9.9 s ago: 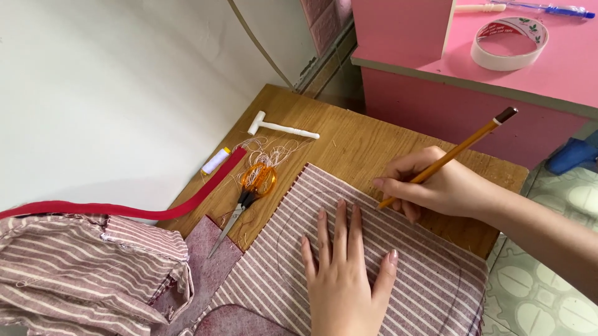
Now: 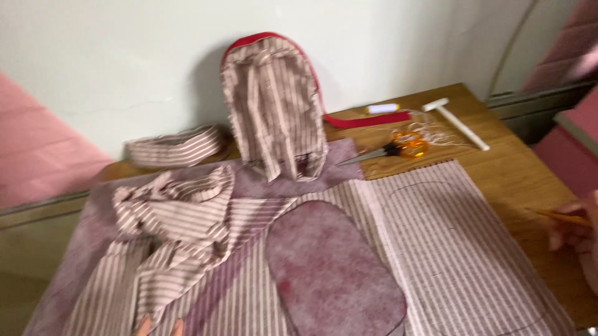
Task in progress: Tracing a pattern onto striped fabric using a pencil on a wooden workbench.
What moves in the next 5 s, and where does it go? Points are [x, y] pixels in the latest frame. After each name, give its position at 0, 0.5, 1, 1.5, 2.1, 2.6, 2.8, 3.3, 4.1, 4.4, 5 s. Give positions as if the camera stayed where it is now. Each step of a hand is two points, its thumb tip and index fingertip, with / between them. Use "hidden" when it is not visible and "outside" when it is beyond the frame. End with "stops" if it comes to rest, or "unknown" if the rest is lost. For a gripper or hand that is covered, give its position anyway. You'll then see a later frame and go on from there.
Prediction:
orange pencil with dark end: [577, 220] [529, 304] [520, 235] [480, 183] [475, 187] [472, 187] [471, 187] [474, 190] [467, 189] stops
left hand: [253, 309]/[223, 281] [394, 223]/[396, 198] [392, 224]/[393, 198] [389, 221]/[388, 190] stops
right hand: [581, 202]/[563, 217] [481, 296]/[494, 283] [526, 219]/[485, 197] [405, 168]/[415, 194] [411, 177]/[421, 195] [408, 183]/[423, 197] [407, 182]/[424, 197] [404, 179]/[421, 197] [404, 185]/[421, 199] stops

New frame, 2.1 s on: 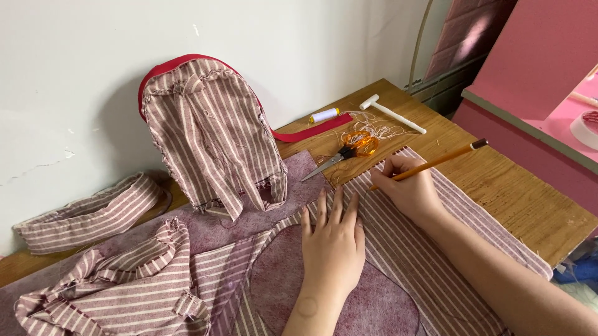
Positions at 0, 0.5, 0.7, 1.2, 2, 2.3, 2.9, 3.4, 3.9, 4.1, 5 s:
right hand: [371, 171]/[385, 186] [369, 177]/[386, 187] [368, 177]/[388, 187] [365, 175]/[387, 188] [366, 181]/[386, 190] [365, 182]/[385, 192] [367, 182]/[387, 191] [367, 184]/[386, 193] [364, 180]/[385, 191] [364, 172]/[384, 191] [366, 179]/[383, 195]

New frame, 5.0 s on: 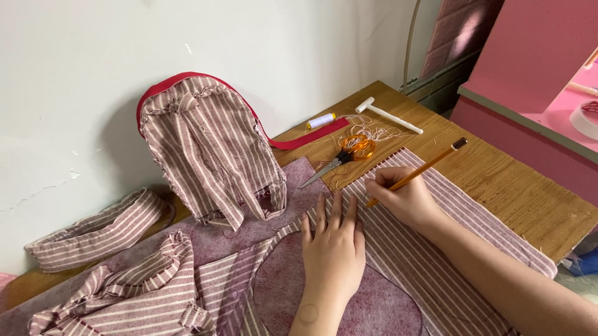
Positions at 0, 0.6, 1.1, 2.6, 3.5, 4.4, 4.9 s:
right hand: [363, 183]/[381, 199] [362, 190]/[378, 205] [362, 193]/[377, 208] [363, 196]/[381, 209] [363, 198]/[382, 211] stops

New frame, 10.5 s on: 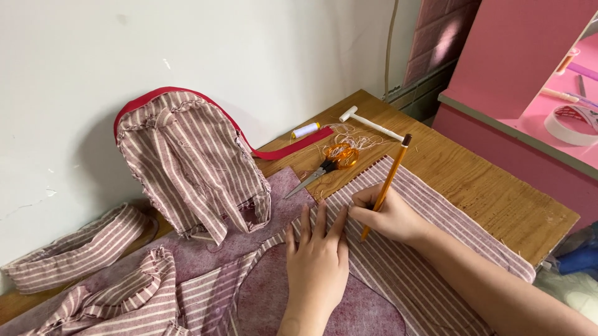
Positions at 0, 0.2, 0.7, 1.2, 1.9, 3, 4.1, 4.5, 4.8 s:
orange pencil with dark end: [386, 186] [385, 187] [387, 184] [385, 186] [381, 191] [408, 169] [434, 218] stops
left hand: [345, 237]/[346, 204] [346, 237]/[346, 205] [346, 238]/[346, 205] [345, 238]/[346, 206] [345, 237]/[347, 204] [346, 236]/[346, 208] [354, 237]/[344, 207] stops
right hand: [349, 213]/[368, 224] [349, 214]/[366, 224] [351, 213]/[370, 222] [351, 214]/[368, 223] [351, 217]/[372, 223] [380, 157]/[372, 194] [375, 224]/[377, 246] stops

